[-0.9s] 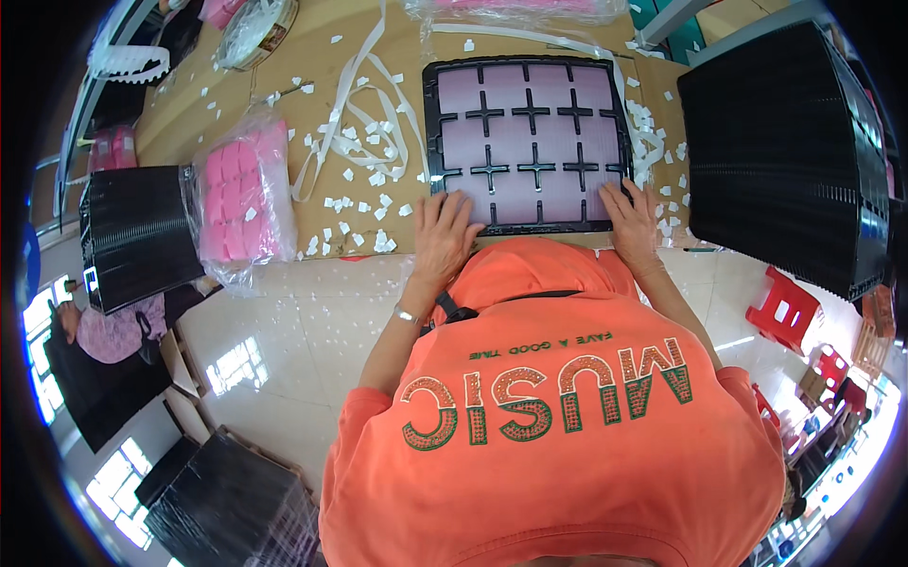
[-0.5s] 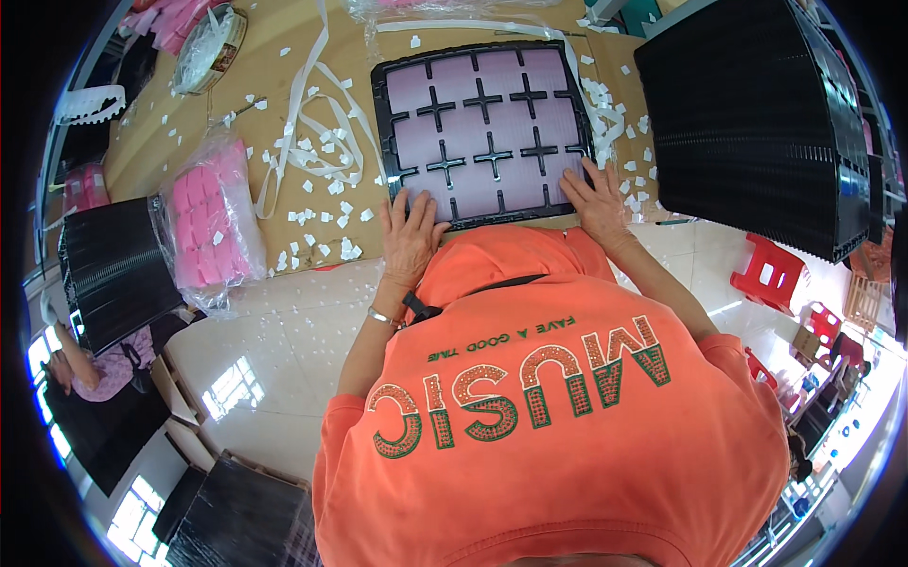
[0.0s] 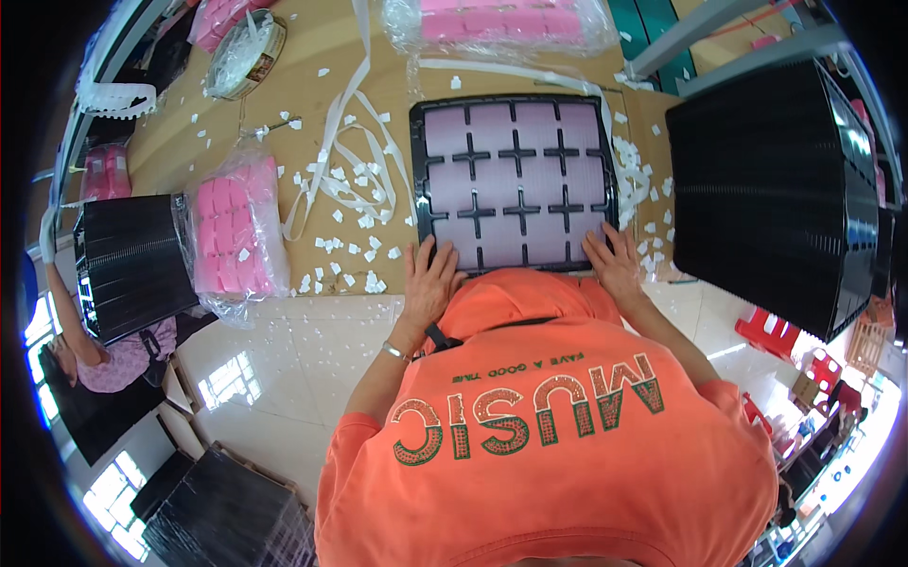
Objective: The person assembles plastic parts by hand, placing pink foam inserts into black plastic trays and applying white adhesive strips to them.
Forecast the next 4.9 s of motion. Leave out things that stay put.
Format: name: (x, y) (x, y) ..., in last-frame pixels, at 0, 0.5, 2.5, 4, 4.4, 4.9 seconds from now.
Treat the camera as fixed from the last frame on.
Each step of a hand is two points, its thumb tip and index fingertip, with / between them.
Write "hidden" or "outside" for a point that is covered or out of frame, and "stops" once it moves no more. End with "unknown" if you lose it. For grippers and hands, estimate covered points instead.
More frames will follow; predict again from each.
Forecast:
black plastic tray with pink foam insert: (515, 181) (515, 181) (515, 181) (499, 186) (469, 176) (465, 179)
left hand: (465, 274)/(454, 254) (454, 164)/(437, 138) (460, 274)/(448, 250) (387, 240)/(394, 229) (359, 290)/(350, 252) (304, 184)/(293, 159)
right hand: (600, 261)/(588, 240) (572, 146)/(578, 124) (579, 257)/(588, 228) (606, 234)/(605, 244) (611, 211)/(608, 208) (615, 212)/(614, 194)

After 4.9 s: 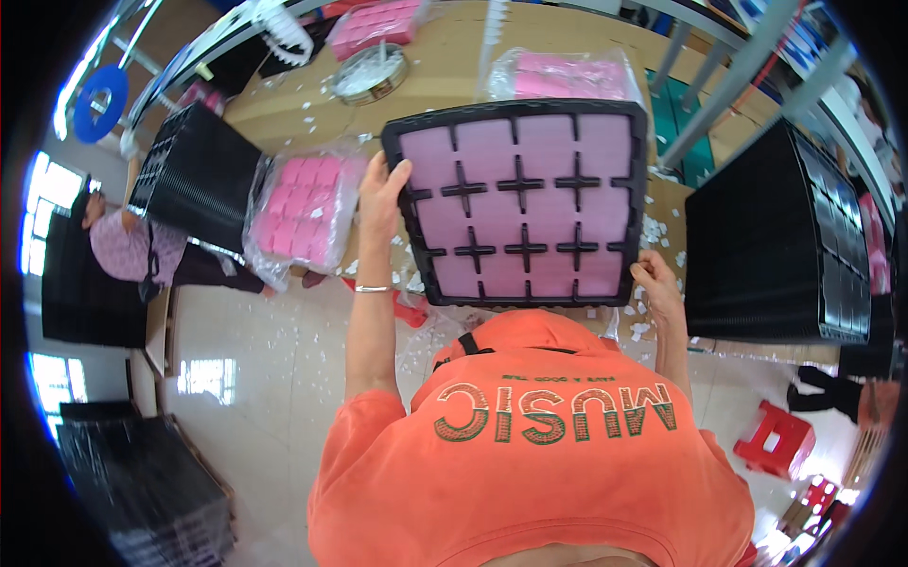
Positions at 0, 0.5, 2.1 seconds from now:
left hand: (406, 163)/(401, 148) (441, 172)/(421, 144) unknown
right hand: (632, 266)/(633, 255) (621, 178)/(646, 175) unknown

